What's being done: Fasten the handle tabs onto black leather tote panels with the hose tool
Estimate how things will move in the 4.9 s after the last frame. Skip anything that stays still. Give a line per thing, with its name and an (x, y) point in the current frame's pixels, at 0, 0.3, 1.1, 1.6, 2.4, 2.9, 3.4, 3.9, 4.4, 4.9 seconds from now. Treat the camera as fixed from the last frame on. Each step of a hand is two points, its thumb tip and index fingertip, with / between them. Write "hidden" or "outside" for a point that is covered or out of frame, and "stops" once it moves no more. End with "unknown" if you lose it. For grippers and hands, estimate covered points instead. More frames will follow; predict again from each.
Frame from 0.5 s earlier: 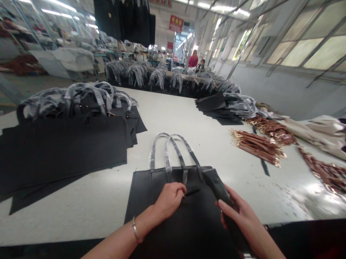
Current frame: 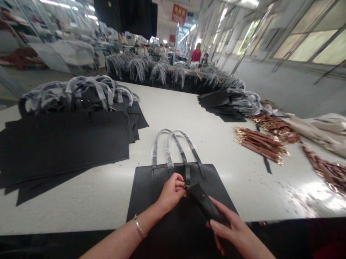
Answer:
black hose nozzle tool: (208, 207) (207, 203) (211, 197) (180, 183) (269, 209) (246, 206) (232, 206) (228, 190) (205, 189) (187, 190)
black leather tote panel with handle: (184, 219) (184, 217) (184, 208) (177, 210) (182, 205) (187, 212) (184, 214) (184, 215) (182, 213) (182, 201)
left hand: (185, 192)/(183, 183) (182, 191)/(184, 181) (156, 174)/(153, 169) (168, 183)/(169, 177) (208, 178)/(211, 172) (196, 192)/(200, 185) (194, 191)/(194, 180) (192, 196)/(191, 181) (187, 201)/(186, 186) (184, 213)/(186, 210)
right hand: (209, 216)/(205, 196) (207, 208)/(204, 191) (211, 201)/(212, 188) (180, 187)/(180, 169) (266, 203)/(261, 193) (237, 187)/(233, 192) (232, 202)/(225, 196) (219, 179)/(218, 173) (196, 176)/(195, 173) (182, 188)/(178, 181)

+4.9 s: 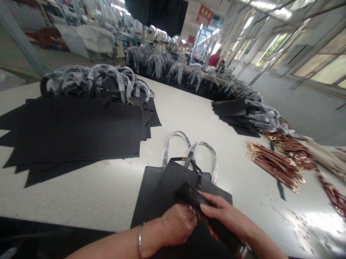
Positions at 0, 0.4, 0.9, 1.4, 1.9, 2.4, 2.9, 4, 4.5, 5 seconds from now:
black hose nozzle tool: (204, 209) (209, 185) (223, 195) (229, 197) (236, 200) (232, 187) (241, 212) (221, 210) (242, 216) (239, 207)
black leather tote panel with handle: (187, 212) (186, 212) (181, 212) (164, 188) (123, 154) stops
left hand: (192, 229)/(194, 226) (194, 224)/(191, 224) (187, 184)/(182, 168) (167, 143)/(169, 132) (182, 192)/(183, 176) (181, 198)/(185, 181) (195, 207)/(198, 189) (198, 206)/(196, 204) stops
right hand: (201, 206)/(192, 194) (203, 176)/(200, 167) (222, 197)/(220, 183) unknown

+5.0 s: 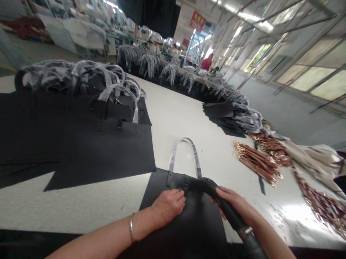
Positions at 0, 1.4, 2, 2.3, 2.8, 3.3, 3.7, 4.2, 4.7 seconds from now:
black hose nozzle tool: (222, 201) (181, 176) (202, 207) (204, 209) (202, 207) (200, 217) (206, 217) (213, 216) (226, 217)
black leather tote panel with handle: (181, 219) (181, 219) (180, 223) (180, 227) (186, 227) (193, 230) (194, 229) (197, 233) (193, 235)
left hand: (184, 204)/(183, 203) (169, 195)/(172, 196) (177, 183)/(175, 173) (175, 185)/(174, 181) (181, 185)/(178, 182) (182, 188)/(182, 186) (184, 188)/(184, 183) (189, 192)/(189, 187) (192, 192)/(200, 183)
right hand: (214, 188)/(212, 193) (173, 164)/(174, 166) (201, 204)/(199, 192) (203, 210)/(202, 195) (203, 210)/(198, 196) (207, 217)/(200, 200) (212, 220)/(204, 202) (216, 218)/(209, 200) (232, 225)/(225, 208)

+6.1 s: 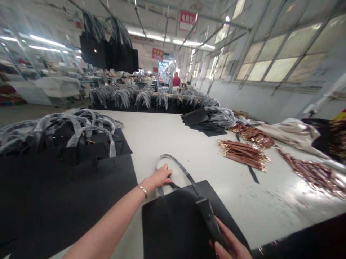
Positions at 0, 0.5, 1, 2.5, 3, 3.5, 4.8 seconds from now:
black hose nozzle tool: hidden (225, 223) hidden (188, 229) (197, 231) (208, 236) outside
black leather tote panel with handle: (187, 227) (184, 223) (182, 219) (175, 258) outside outside (177, 240)

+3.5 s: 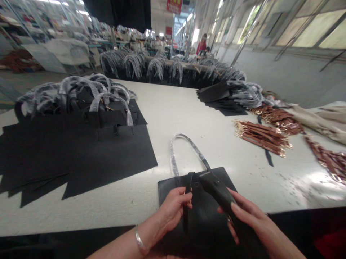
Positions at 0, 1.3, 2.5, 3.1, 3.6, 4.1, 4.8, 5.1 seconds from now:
black hose nozzle tool: (223, 197) (285, 243) (267, 215) hidden hidden hidden (186, 217) (206, 196)
black leather tote panel with handle: (203, 216) (189, 196) (183, 174) (180, 171) (232, 135) (200, 180) (202, 177) (192, 200)
left hand: (196, 196)/(195, 194) (181, 162)/(181, 157) (216, 181)/(216, 180) (217, 170)/(218, 173) (232, 93)/(217, 116) (173, 192)/(177, 187) (176, 186)/(179, 179) (178, 194)/(176, 189)
right hand: (227, 200)/(220, 188) (280, 229)/(274, 215) (267, 208)/(260, 201) unknown

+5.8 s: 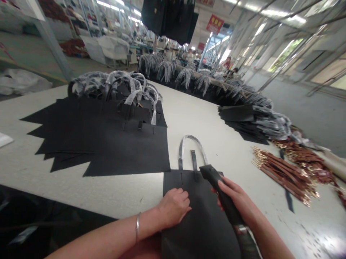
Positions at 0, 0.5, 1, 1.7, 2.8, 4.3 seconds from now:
black hose nozzle tool: (222, 191) (216, 195) (232, 188) (235, 194) (246, 196) outside
left hand: (190, 208)/(186, 206) (195, 205)/(197, 197) (197, 207)/(200, 196) (205, 206)/(208, 191) (206, 206)/(209, 192) (225, 235)/(231, 221)
right hand: (214, 181)/(211, 176) (211, 183)/(207, 184) (223, 176)/(222, 178) (231, 182)/(228, 185) (239, 179)/(236, 183) outside

